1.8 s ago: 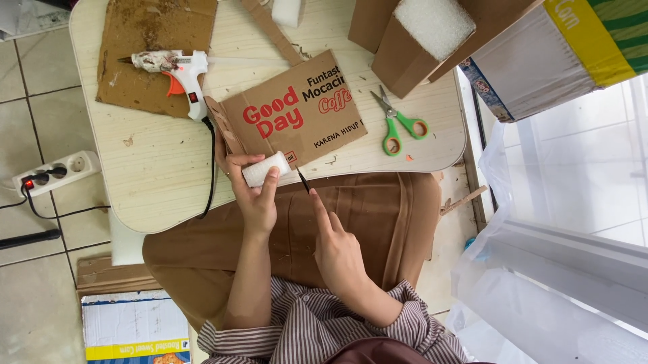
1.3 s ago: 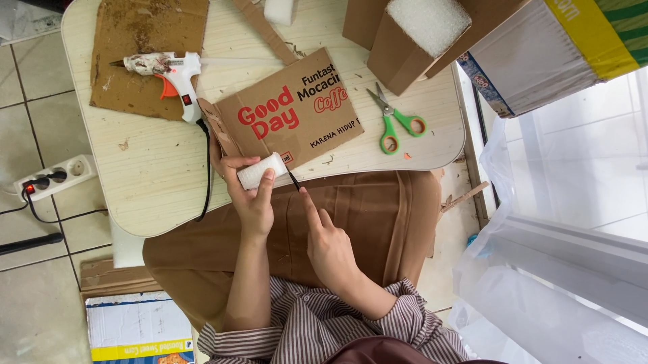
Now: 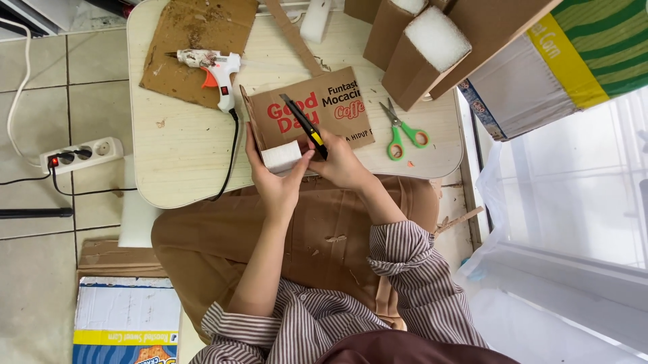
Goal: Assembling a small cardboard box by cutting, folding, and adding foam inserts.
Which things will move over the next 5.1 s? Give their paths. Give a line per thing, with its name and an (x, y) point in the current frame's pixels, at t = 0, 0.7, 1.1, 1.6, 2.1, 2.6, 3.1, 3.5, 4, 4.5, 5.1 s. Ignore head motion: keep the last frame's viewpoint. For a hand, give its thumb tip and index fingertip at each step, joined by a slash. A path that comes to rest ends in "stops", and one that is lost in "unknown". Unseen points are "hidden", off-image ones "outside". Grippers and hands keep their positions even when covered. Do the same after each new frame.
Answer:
Good Day printed cardboard piece: (309, 114) (295, 129) (303, 157) (311, 160) (314, 167) (315, 167) (317, 167) stops
white foam block: (281, 157) (238, 152) (254, 131) (275, 118) (293, 112) stops
black and yellow utility knife: (307, 126) (453, 164) (436, 176) (396, 164) (346, 176) (319, 151) (323, 146) stops
left hand: (318, 153)/(250, 124) (267, 153)/(216, 113) (275, 154)/(264, 94) (282, 144)/(288, 96) (291, 137)/(306, 95) stops
right hand: (300, 165)/(311, 151) (431, 183)/(428, 189) (438, 182)/(422, 192) (398, 180)/(388, 177) (353, 184)/(347, 176) (334, 162)/(327, 151) (333, 154)/(318, 144) (334, 149)/(316, 142) (338, 149)/(320, 142) (344, 151)/(326, 144) (337, 152)/(323, 143)

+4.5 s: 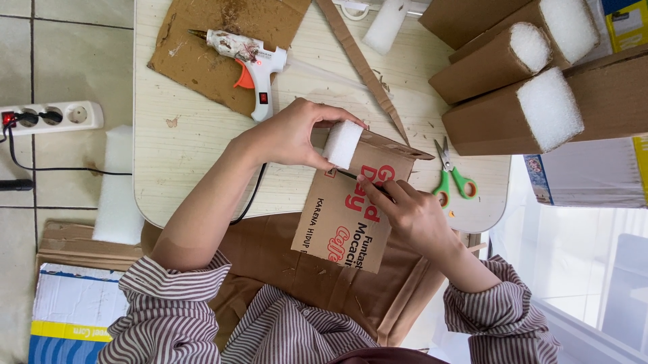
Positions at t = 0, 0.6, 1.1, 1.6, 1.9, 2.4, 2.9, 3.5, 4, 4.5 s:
Good Day printed cardboard piece: (352, 199) (351, 200) (351, 199) (353, 199) (354, 198) (355, 199) (344, 194) (337, 223) (333, 191) (324, 190)
white foam block: (343, 144) (341, 143) (341, 143) (341, 145) (342, 145) (342, 145) (347, 129) (337, 126) (299, 109) (410, 79)
black and yellow utility knife: (369, 183) (367, 183) (366, 182) (370, 181) (372, 182) (384, 184) (476, 176) (360, 118) (324, 80) (444, 46)
left hand: (333, 173)/(355, 127) (334, 173)/(355, 125) (332, 172)/(356, 126) (330, 172)/(356, 127) (329, 172)/(355, 126) (332, 173)/(358, 128) (339, 145)/(382, 99) (334, 146)/(307, 103) (359, 248)/(356, 215) (277, 259)/(314, 236)
right hand: (384, 195)/(365, 181) (378, 195)/(362, 180) (384, 191)/(360, 177) (383, 190)/(366, 177) (384, 193)/(368, 179) (400, 194)/(379, 183) (432, 190)/(452, 189) (325, 155)/(359, 137) (285, 145)/(335, 108) (394, 110)/(459, 74)

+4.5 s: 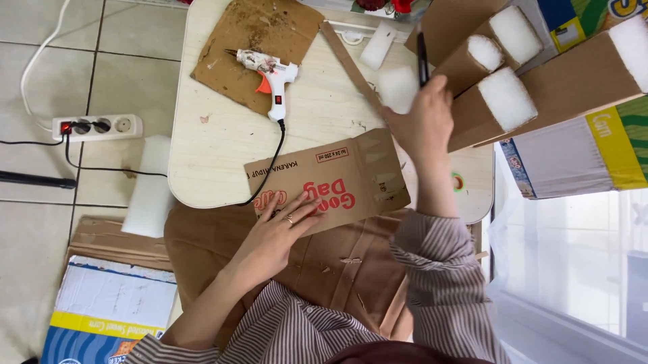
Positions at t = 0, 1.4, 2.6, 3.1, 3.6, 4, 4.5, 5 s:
Good Day printed cardboard piece: (326, 182) (330, 172) (333, 163) stops
white foam block: (398, 88) (412, 101) stops
black and yellow utility knife: (422, 59) (421, 179) (369, 216) (370, 216) (371, 215) (410, 208) (409, 208) (351, 157)
narrow cardboard strip: (353, 71) (361, 120) (330, 172) (333, 170) (334, 171) (335, 175) (334, 175) (333, 169)
left hand: (283, 243)/(317, 221) (329, 214)/(323, 178) (333, 175)/(324, 138) (335, 174)/(326, 136) (336, 173)/(327, 136) (335, 173)/(327, 135) (347, 203)/(323, 139) (344, 205)/(323, 140)
right hand: (385, 113)/(436, 80) (391, 179)/(400, 182) (342, 225)/(351, 230) (345, 224)/(355, 228) (345, 225)/(356, 228) (403, 221)/(391, 225) (409, 225)/(394, 216) (357, 181)/(355, 157)

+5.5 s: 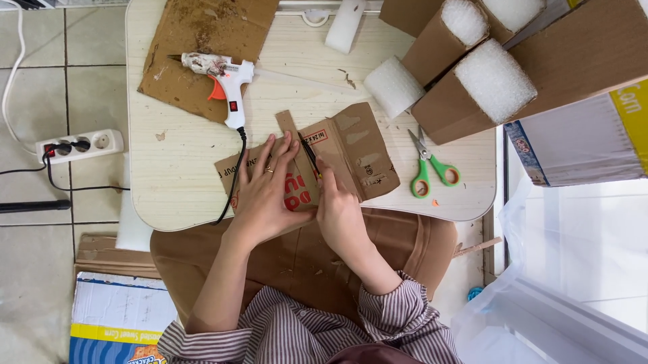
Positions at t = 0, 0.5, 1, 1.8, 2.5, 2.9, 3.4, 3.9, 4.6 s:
black and yellow utility knife: (311, 157) (309, 157) (314, 171) (326, 199) (336, 224) (339, 233) (374, 234) (327, 199) (315, 175)
narrow cardboard strip: (306, 174) (299, 176) (293, 181) (295, 192) (300, 194) (302, 193) (289, 178) (261, 181) (248, 184)
left hand: (318, 215)/(295, 147) (316, 214)/(295, 145) (317, 215)/(294, 146) (319, 217)/(293, 148) (321, 215)/(291, 147) (323, 215)/(292, 148) (313, 207)/(312, 174) (288, 179)/(285, 151) (288, 176)/(285, 149)
right hand: (323, 184)/(316, 161) (325, 210)/(318, 164) (332, 216)/(321, 176) (347, 246)/(334, 206) (352, 276)/(348, 231) (354, 287)/(352, 238) (382, 273)/(382, 241) (341, 231)/(333, 202) (326, 204)/(318, 179)

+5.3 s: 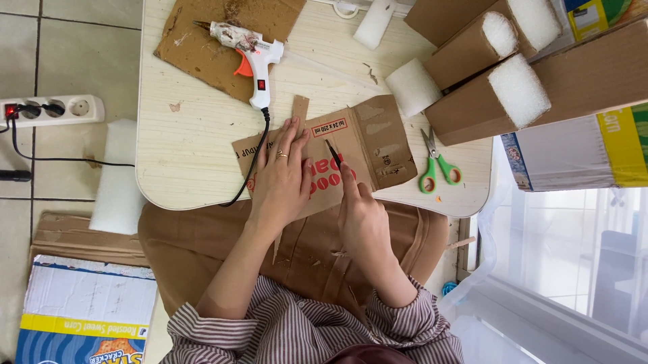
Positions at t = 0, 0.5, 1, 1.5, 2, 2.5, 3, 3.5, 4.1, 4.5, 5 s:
Good Day printed cardboard piece: (326, 159) (326, 159) (326, 159) (326, 159) (326, 159) (326, 159) (326, 159) (326, 159) (442, 237) (370, 248) (349, 268)
black and yellow utility knife: (335, 159) (335, 160) (336, 165) (342, 180) (347, 196) (352, 212) (459, 182) (458, 172) stops
left hand: (309, 162)/(308, 135) (309, 161)/(307, 135) (309, 159)/(307, 134) (310, 160)/(306, 135) (312, 159)/(307, 133) (310, 161)/(303, 133) (297, 166)/(314, 137) (289, 159)/(296, 138) (337, 161)/(342, 133) (362, 243)/(345, 233) (330, 234)/(326, 231)
right hand: (349, 195)/(342, 165) (351, 201)/(344, 167) (354, 208)/(345, 172) (359, 225)/(350, 187) (362, 240)/(354, 202) (366, 258)/(365, 219) (457, 198)/(461, 181) (381, 181)/(389, 176) (518, 226)/(526, 222) (399, 239)/(406, 233) (393, 241)/(402, 237)

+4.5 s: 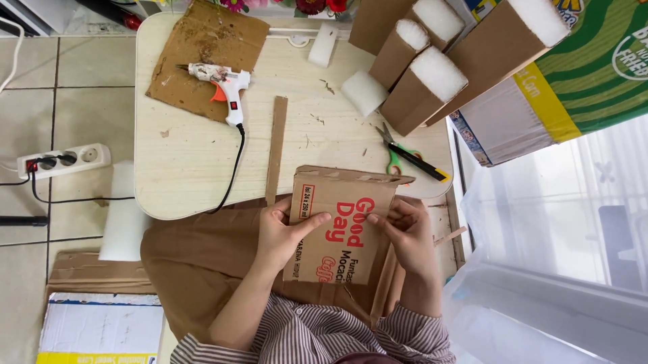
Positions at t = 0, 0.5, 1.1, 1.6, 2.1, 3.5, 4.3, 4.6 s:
Good Day printed cardboard piece: (339, 222) (327, 250) (327, 247) (329, 257) (328, 269) (325, 191) (322, 199) (321, 201)
left hand: (333, 221)/(318, 216) (308, 222)/(304, 220) (315, 237)/(306, 223) (315, 243)/(320, 245) (315, 242)/(314, 249) (285, 176)/(302, 159) (300, 166)/(302, 170) (301, 166)/(301, 171)
right hand: (367, 217)/(373, 212) (368, 225)/(375, 221) (354, 227)/(358, 218) (355, 234)/(350, 217) (353, 251)/(346, 240) (350, 171)/(344, 162) (347, 179)/(335, 168) (349, 182)/(338, 170)

